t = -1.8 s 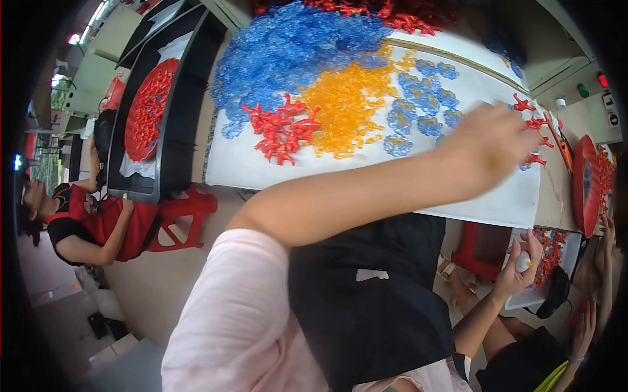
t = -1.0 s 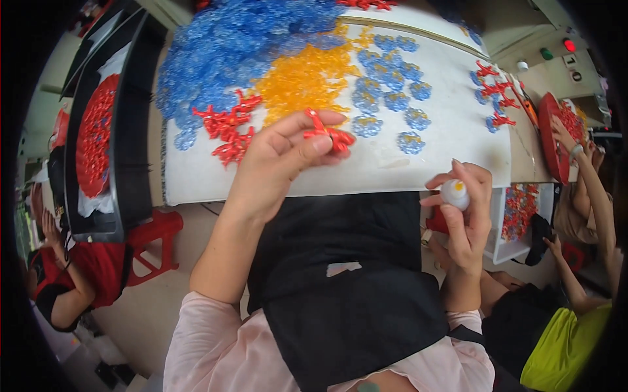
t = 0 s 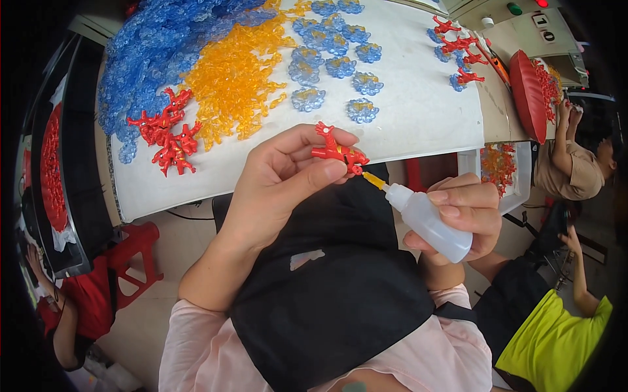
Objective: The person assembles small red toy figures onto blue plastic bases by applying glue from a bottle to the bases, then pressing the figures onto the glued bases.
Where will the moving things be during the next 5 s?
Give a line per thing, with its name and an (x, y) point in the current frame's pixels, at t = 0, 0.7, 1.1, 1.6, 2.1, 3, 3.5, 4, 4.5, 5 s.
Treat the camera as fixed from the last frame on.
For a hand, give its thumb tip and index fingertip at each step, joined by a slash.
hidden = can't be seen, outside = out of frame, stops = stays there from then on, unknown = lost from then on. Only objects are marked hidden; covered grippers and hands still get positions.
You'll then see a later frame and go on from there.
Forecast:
glue bottle with yellow nozzle: (430, 221) (434, 216) (443, 191) (370, 10) (430, 148) (470, 203) (466, 205) (468, 204) (466, 220) (458, 210)
red toy figure: (341, 153) (344, 153) (328, 136) (287, 128) (341, 138) (394, 177) (401, 180) (403, 177) (407, 182) (408, 169)
blue plastic base: (350, 6) (350, 6) (350, 6) (391, 63) (422, 125) (434, 204) (429, 202) (430, 200) (428, 211) (425, 197)
left hand: (339, 162)/(345, 136) (334, 155)/(346, 139) (313, 137)/(331, 123) (269, 131)/(288, 114) (327, 133)/(345, 126) (392, 186)/(397, 169) (403, 191)/(405, 173) (405, 192)/(408, 174) (412, 189)/(413, 180) (417, 181)/(417, 168)
right hand: (389, 238)/(443, 213) (399, 239)/(449, 205) (410, 200)/(461, 176) (367, 14)/outside (423, 146)/(427, 127) (427, 208)/(435, 189) (421, 205)/(431, 188) (423, 205)/(430, 187) (427, 213)/(429, 195) (427, 202)/(427, 184)

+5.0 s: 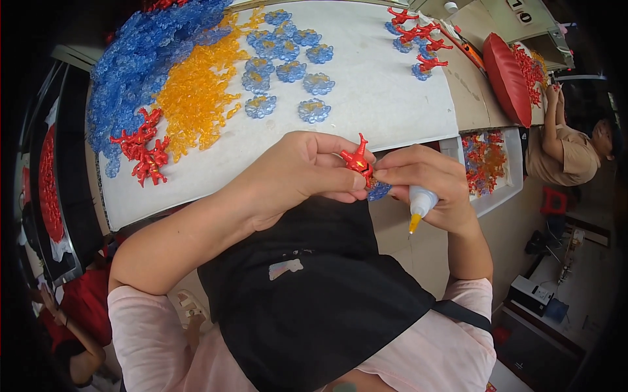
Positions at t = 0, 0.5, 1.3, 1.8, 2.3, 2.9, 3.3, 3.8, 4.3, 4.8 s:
glue bottle with yellow nozzle: (421, 201) (427, 202) (438, 167) (477, 182) (445, 164) (413, 148) (399, 141) (406, 158) (371, 210) (359, 210)
red toy figure: (358, 163) (372, 156) (410, 120) (432, 108) (450, 98) stops
blue plastic base: (378, 189) (388, 185) (417, 147) (430, 123) (438, 105) stops
red toy figure: hidden hidden hidden hidden hidden (116, 133) (144, 119) (233, 140) (262, 153) (264, 154)
left hand: (367, 174)/(372, 162) (377, 174)/(385, 159) (412, 134)/(418, 126) (457, 108)/(455, 102) (123, 143)/(130, 116) (124, 143)/(116, 133) (143, 123)/(153, 107) (235, 156)/(245, 126) (265, 169)/(271, 137) (267, 171)/(273, 137)
right hand: (385, 195)/(382, 176) (393, 191)/(393, 173) (417, 152)/(421, 137) (463, 161)/(471, 152) (429, 148)/(432, 135) (394, 134)/(391, 122) (385, 147)/(392, 108) (394, 175)/(413, 133) (335, 236)/(382, 197) (325, 233)/(367, 199)

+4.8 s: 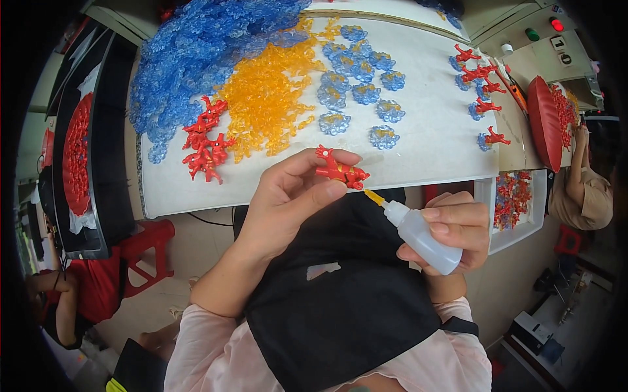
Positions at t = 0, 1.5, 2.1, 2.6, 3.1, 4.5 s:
glue bottle with yellow nozzle: (423, 236) (461, 138) (438, 134) (449, 206) (459, 221) (448, 229)
red toy figure: (341, 171) (294, 148) (293, 157) (347, 166) (382, 193) (384, 194)
blue plastic base: (392, 80) (392, 80) (424, 116) (441, 187) (423, 211) (406, 217)
left hand: (345, 188)/(349, 155) (284, 154)/(301, 135) (286, 164)/(300, 144) (340, 169)/(357, 156) (378, 204)/(390, 184) (386, 210)/(393, 191)
right hand: (386, 251)/(434, 229) (438, 142)/(457, 125) (427, 137)/(429, 117) (440, 196)/(444, 177) (417, 214)/(428, 199) (411, 216)/(414, 202)

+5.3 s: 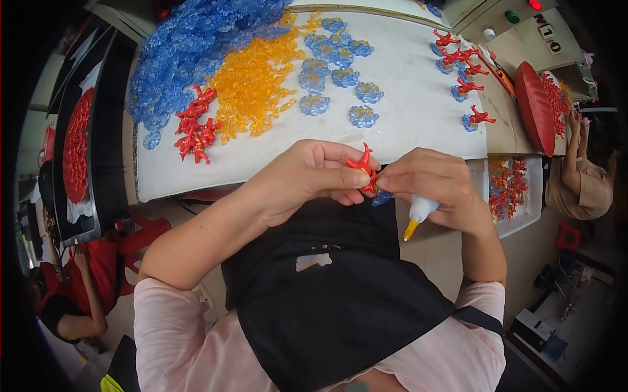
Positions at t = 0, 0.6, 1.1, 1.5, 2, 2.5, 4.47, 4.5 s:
glue bottle with yellow nozzle: (421, 208) (410, 192) (405, 191) (409, 192) (413, 192) (437, 187) (474, 186) (473, 186)
red toy figure: (364, 169) (355, 153) (351, 151) (355, 149) (357, 149) (389, 134) (453, 142) (453, 143)
blue plastic base: (381, 196) (373, 179) (368, 179) (371, 178) (373, 178) (397, 167) (450, 166) (449, 166)
left hand: (368, 177)/(376, 169) (360, 171)/(369, 154) (356, 170)/(366, 154) (360, 168)/(371, 152) (361, 168)/(374, 150) (392, 157)/(397, 145) (454, 132)/(442, 145) (454, 134)/(442, 146)
right hand: (397, 198)/(389, 182) (394, 180)/(382, 167) (387, 179)/(375, 168) (387, 180)/(378, 166) (387, 179)/(381, 165) (401, 170)/(404, 156) (438, 172)/(452, 159) (438, 171)/(452, 159)

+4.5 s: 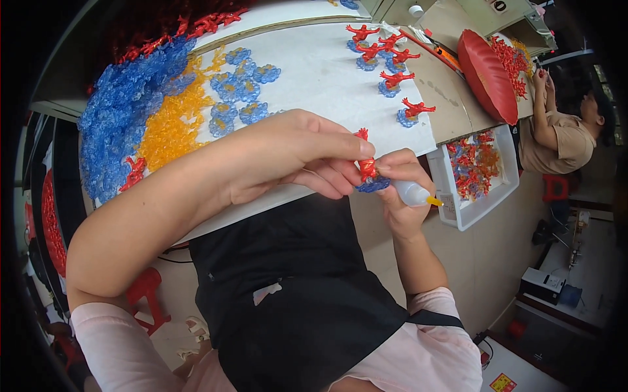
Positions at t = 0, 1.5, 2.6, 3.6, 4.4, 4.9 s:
glue bottle with yellow nozzle: (412, 193) (381, 207) (403, 187) (337, 163) (313, 191) (302, 238)
red toy figure: (365, 160) (343, 144) (347, 35) stops
blue plastic base: (372, 183) (345, 178) (346, 46) stops
red toy figure: hidden hidden hidden hidden (192, 185) (220, 198)
left hand: (368, 148)/(364, 160) (338, 169)/(348, 148) (112, 118)/(114, 100) (135, 220)/(124, 204) (185, 193)/(198, 165) (220, 211)/(222, 184)
right hand: (368, 187)/(380, 170) (358, 178)/(357, 162) (383, 188)/(404, 162) (333, 174)/(324, 139) (312, 209)/(321, 166) (282, 259)/(311, 218)

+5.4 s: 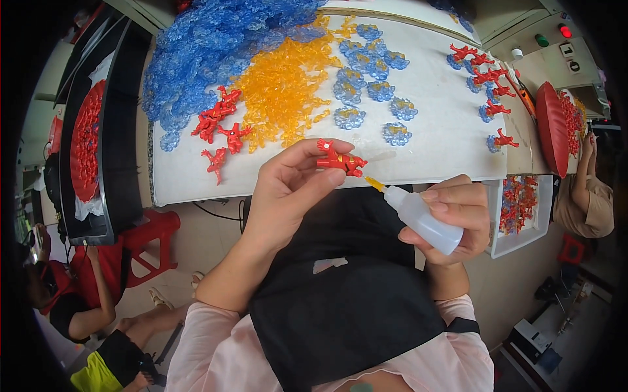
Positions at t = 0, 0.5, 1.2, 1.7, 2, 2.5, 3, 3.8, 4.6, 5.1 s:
glue bottle with yellow nozzle: (424, 219) (430, 216) (429, 204) (433, 153) (430, 159) (425, 197) (448, 208) (438, 220) (434, 229) (434, 236)
red toy figure: (341, 161) (342, 158) (343, 153) (296, 132) (303, 132) (348, 162) (379, 180) (379, 185) (381, 182) (386, 184)
blue plastic base: (396, 134) (396, 134) (396, 134) (396, 134) (408, 143) (410, 171) (420, 196) (405, 203) (404, 204) (406, 212)
left hand: (340, 174)/(343, 146) (337, 170)/(341, 144) (332, 158)/(344, 145) (294, 140)/(301, 125) (299, 139)/(307, 124) (341, 165)/(350, 150) (376, 188)/(383, 171) (378, 198)/(381, 181) (383, 196)/(386, 181) (387, 191)/(394, 179)
right hand: (389, 234)/(435, 205) (392, 234)/(438, 205) (394, 219)/(439, 197) (428, 148)/(424, 135) (424, 165)/(416, 140) (424, 187)/(420, 171) (417, 203)/(423, 187) (404, 208)/(412, 192) (408, 204)/(412, 192) (417, 210)/(416, 198)

